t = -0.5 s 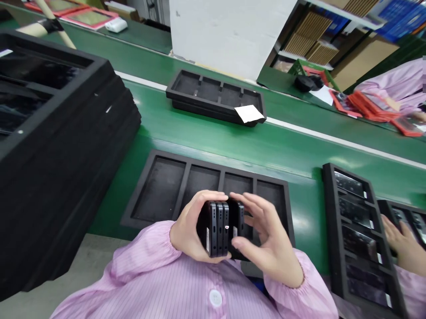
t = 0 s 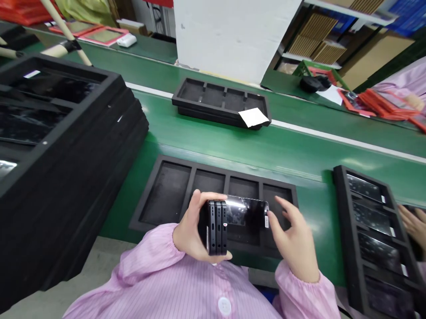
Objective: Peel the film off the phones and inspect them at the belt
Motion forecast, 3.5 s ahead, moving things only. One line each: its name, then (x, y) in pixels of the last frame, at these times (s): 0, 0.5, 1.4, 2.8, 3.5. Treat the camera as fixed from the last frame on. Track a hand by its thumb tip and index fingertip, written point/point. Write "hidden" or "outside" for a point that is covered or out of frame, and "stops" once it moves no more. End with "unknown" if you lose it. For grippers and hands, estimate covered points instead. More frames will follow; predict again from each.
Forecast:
stack of black phones: (214, 228) (218, 233) (227, 243) (228, 244) (231, 249)
black phone: (224, 228) (229, 233) (239, 243) (240, 245) (243, 250)
right hand: (268, 214)/(271, 201) (245, 239)/(244, 246) (249, 237)/(249, 246) (246, 241)/(248, 247) (243, 237)/(244, 229)

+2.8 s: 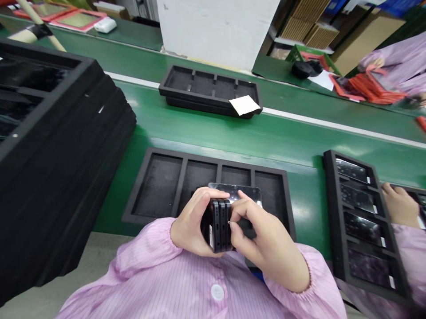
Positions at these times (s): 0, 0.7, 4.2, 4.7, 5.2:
black phone: (228, 225) (233, 231) (201, 81) stops
pale yellow sticker sheet: (244, 105) (244, 105) (250, 87) (252, 96) (252, 94)
right hand: (235, 222)/(236, 226) (232, 218)/(232, 210) (254, 94)/(254, 97) (261, 95)/(263, 97) (262, 97)/(266, 88)

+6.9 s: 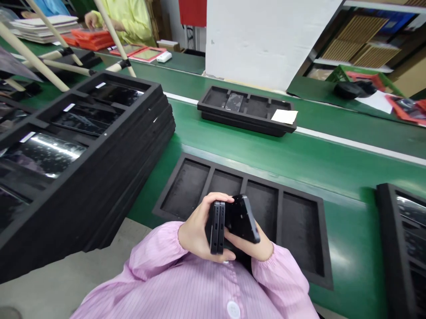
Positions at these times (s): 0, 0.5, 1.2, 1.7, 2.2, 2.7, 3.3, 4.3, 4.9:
stack of black phones: (216, 227) (217, 231) (219, 224) (227, 232) (231, 234) (234, 229) (237, 239) (238, 244) (239, 238)
black phone: (242, 219) (279, 207) (235, 224) (241, 237) (241, 237) (243, 233) (248, 245) (248, 251) (248, 244)
left hand: (235, 267)/(229, 201) (235, 278)/(227, 203) (240, 262)/(226, 197) (243, 285)/(238, 206) (245, 290)/(244, 204) (248, 280)/(244, 201) (248, 288)/(250, 211) (247, 293)/(253, 218) (246, 291)/(253, 211)
right hand: (223, 227)/(224, 205) (283, 205)/(288, 174) (231, 209)/(222, 202) (227, 246)/(229, 203) (220, 247)/(230, 198) (222, 243)/(230, 197) (223, 246)/(234, 203) (223, 244)/(235, 206) (223, 245)/(237, 202)

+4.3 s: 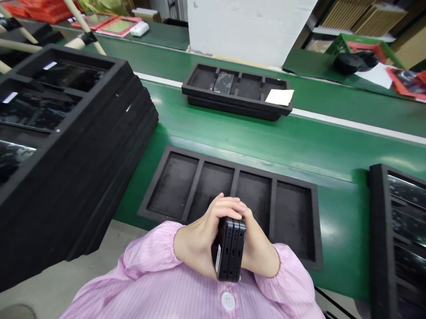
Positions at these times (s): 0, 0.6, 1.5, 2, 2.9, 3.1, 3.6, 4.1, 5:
stack of black phones: (227, 248) (228, 240) (235, 224) (233, 226) (215, 231) (214, 229) (212, 228) (219, 237) (223, 234)
black phone: (238, 251) (240, 243) (246, 226) (244, 228) (306, 234) (304, 244) (277, 227) (236, 245) (235, 236)
left hand: (237, 298)/(242, 219) (236, 295)/(242, 211) (249, 272)/(245, 197) (247, 278)/(246, 198) (232, 276)/(227, 202) (232, 277)/(227, 202) (230, 284)/(225, 202) (233, 299)/(232, 208) (236, 300)/(238, 206)
right hand: (211, 247)/(224, 206) (211, 247)/(226, 200) (216, 239)/(229, 193) (215, 241)/(229, 193) (308, 192)/(267, 188) (318, 195)/(263, 184) (281, 230)/(268, 217) (272, 202)/(240, 181) (210, 241)/(222, 200)

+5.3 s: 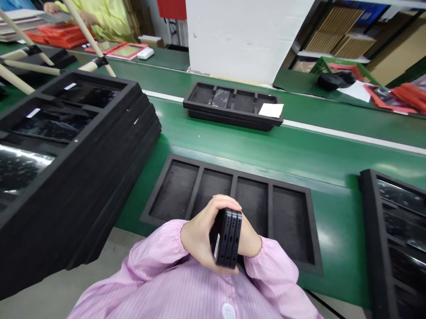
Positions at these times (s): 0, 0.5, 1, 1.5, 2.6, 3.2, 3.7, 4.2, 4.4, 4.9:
stack of black phones: (226, 237) (243, 224) (227, 208) (224, 210) (226, 212) (227, 213) (230, 213) (232, 212) stops
black phone: (236, 239) (252, 229) (236, 210) (232, 213) (235, 215) (236, 217) (240, 217) (243, 219) (246, 220) (247, 215)
left hand: (237, 295)/(241, 213) (215, 253)/(232, 196) (230, 250)/(228, 194) unknown
right hand: (208, 235)/(214, 202) (239, 216)/(232, 221) (239, 192)/(244, 167) (234, 196)/(237, 172) (225, 208)/(236, 176) (229, 203)/(237, 179) (234, 199)/(239, 180) (239, 207)/(241, 180) (240, 204)/(242, 180) (257, 191)/(243, 179)

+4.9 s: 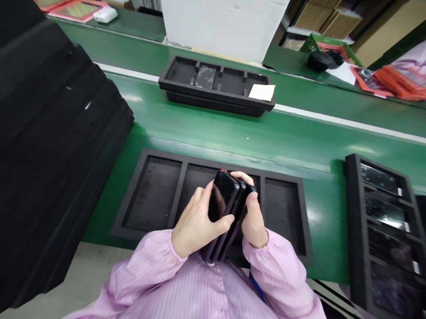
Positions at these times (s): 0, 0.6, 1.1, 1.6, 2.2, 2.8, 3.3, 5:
black phone: (240, 221) (236, 224) (242, 222) (244, 223) (241, 223) (241, 225) (242, 223) (236, 195)
left hand: (228, 216)/(219, 183) (227, 212)/(220, 186) (228, 218)/(220, 191) stops
right hand: (251, 190)/(234, 175) (234, 196)/(234, 168) (239, 204)/(238, 178) (240, 203)/(238, 179) (242, 192)/(238, 176) (240, 192)/(237, 177) (235, 203)/(236, 177) (270, 97)/(271, 99)

